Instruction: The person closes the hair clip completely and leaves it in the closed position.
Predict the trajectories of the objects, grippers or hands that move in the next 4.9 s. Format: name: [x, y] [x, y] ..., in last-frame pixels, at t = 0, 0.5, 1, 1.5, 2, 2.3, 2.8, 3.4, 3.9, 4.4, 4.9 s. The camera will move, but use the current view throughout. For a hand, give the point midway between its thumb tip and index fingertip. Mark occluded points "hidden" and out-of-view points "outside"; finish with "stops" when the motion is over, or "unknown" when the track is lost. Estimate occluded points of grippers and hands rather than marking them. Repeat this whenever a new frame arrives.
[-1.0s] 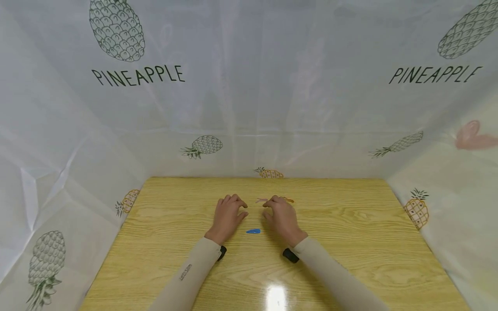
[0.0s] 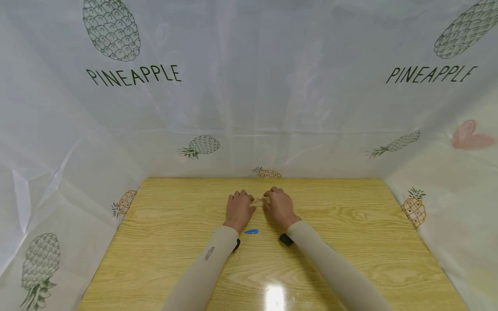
pink hair clip: [259, 200] [259, 199] [259, 200] [257, 202] [254, 210] [254, 217] [254, 223] [253, 228] [252, 236] stops
left hand: [256, 207] [257, 206] [257, 206] [255, 205] [253, 213] [253, 221] [253, 227] [250, 234] [250, 240] stops
right hand: [265, 202] [264, 202] [264, 204] [262, 205] [259, 216] [259, 222] [260, 227] [258, 233] [257, 241] stops

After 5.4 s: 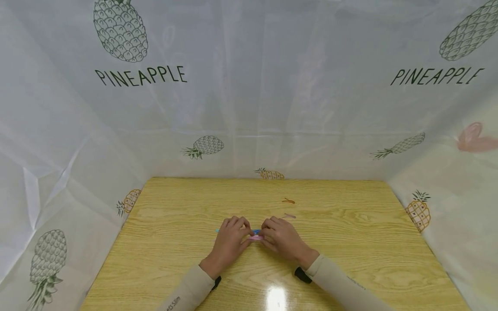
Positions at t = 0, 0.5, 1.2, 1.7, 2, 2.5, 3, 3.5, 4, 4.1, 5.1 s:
left hand: [255, 244] [252, 247] [251, 246] [252, 246] [253, 245] [252, 245] [252, 244] [261, 235] [272, 226] [274, 225] [286, 223]
right hand: [260, 242] [259, 247] [257, 246] [257, 246] [258, 245] [258, 245] [261, 243] [275, 232] [290, 223] [292, 223] [297, 221]

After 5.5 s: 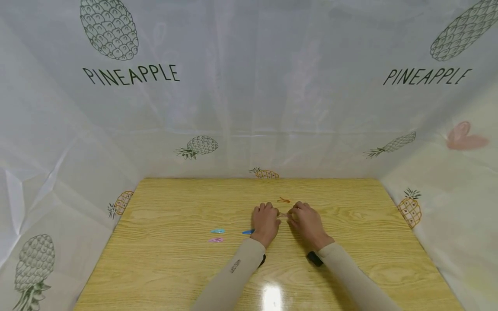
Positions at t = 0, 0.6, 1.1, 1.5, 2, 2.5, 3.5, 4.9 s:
pink hair clip: [283, 215] [284, 215] [282, 217] [277, 220] [270, 226] [264, 229] [257, 241] [254, 245]
left hand: [283, 222] [284, 224] [281, 219] [274, 221] [266, 229] [260, 234] [253, 247] [252, 253]
right hand: [291, 221] [291, 222] [289, 223] [282, 227] [275, 231] [270, 234] [262, 246] [259, 250]

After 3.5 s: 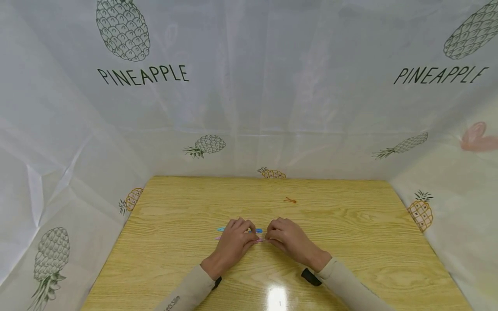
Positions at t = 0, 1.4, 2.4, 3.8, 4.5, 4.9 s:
pink hair clip: [263, 240] [261, 244] [268, 242] [286, 237] stops
left hand: [259, 246] [258, 251] [270, 247] [287, 240] stops
right hand: [268, 245] [265, 249] [273, 245] [290, 242] stops

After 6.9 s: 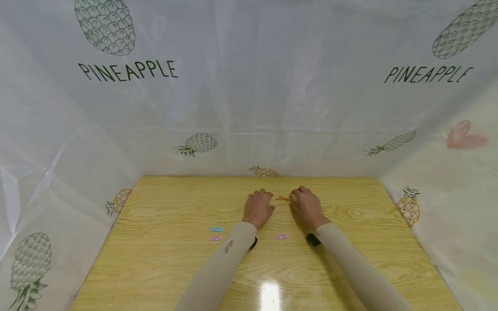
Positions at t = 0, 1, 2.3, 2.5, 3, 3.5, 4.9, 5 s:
orange hair clip: [282, 199] [281, 200] [274, 212] [270, 215] [264, 223] [259, 227] [256, 239] [256, 239]
left hand: [276, 204] [279, 204] [270, 214] [267, 216] [260, 228] [257, 234] [254, 244] [254, 245]
right hand: [294, 201] [287, 203] [279, 218] [276, 222] [269, 230] [266, 232] [263, 242] [262, 243]

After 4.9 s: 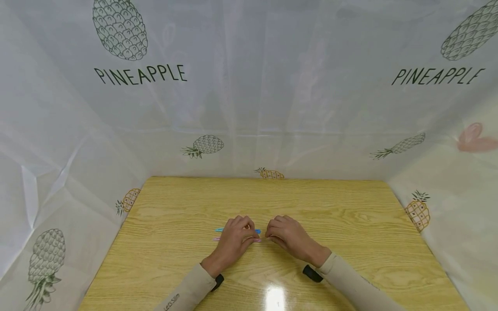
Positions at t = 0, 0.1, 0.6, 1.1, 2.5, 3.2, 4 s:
orange hair clip: [262, 239] [262, 239] [264, 240] [267, 237] [275, 229] stops
left hand: [260, 245] [260, 245] [259, 245] [264, 242] [275, 232] stops
right hand: [268, 243] [268, 244] [269, 245] [271, 242] [280, 233] stops

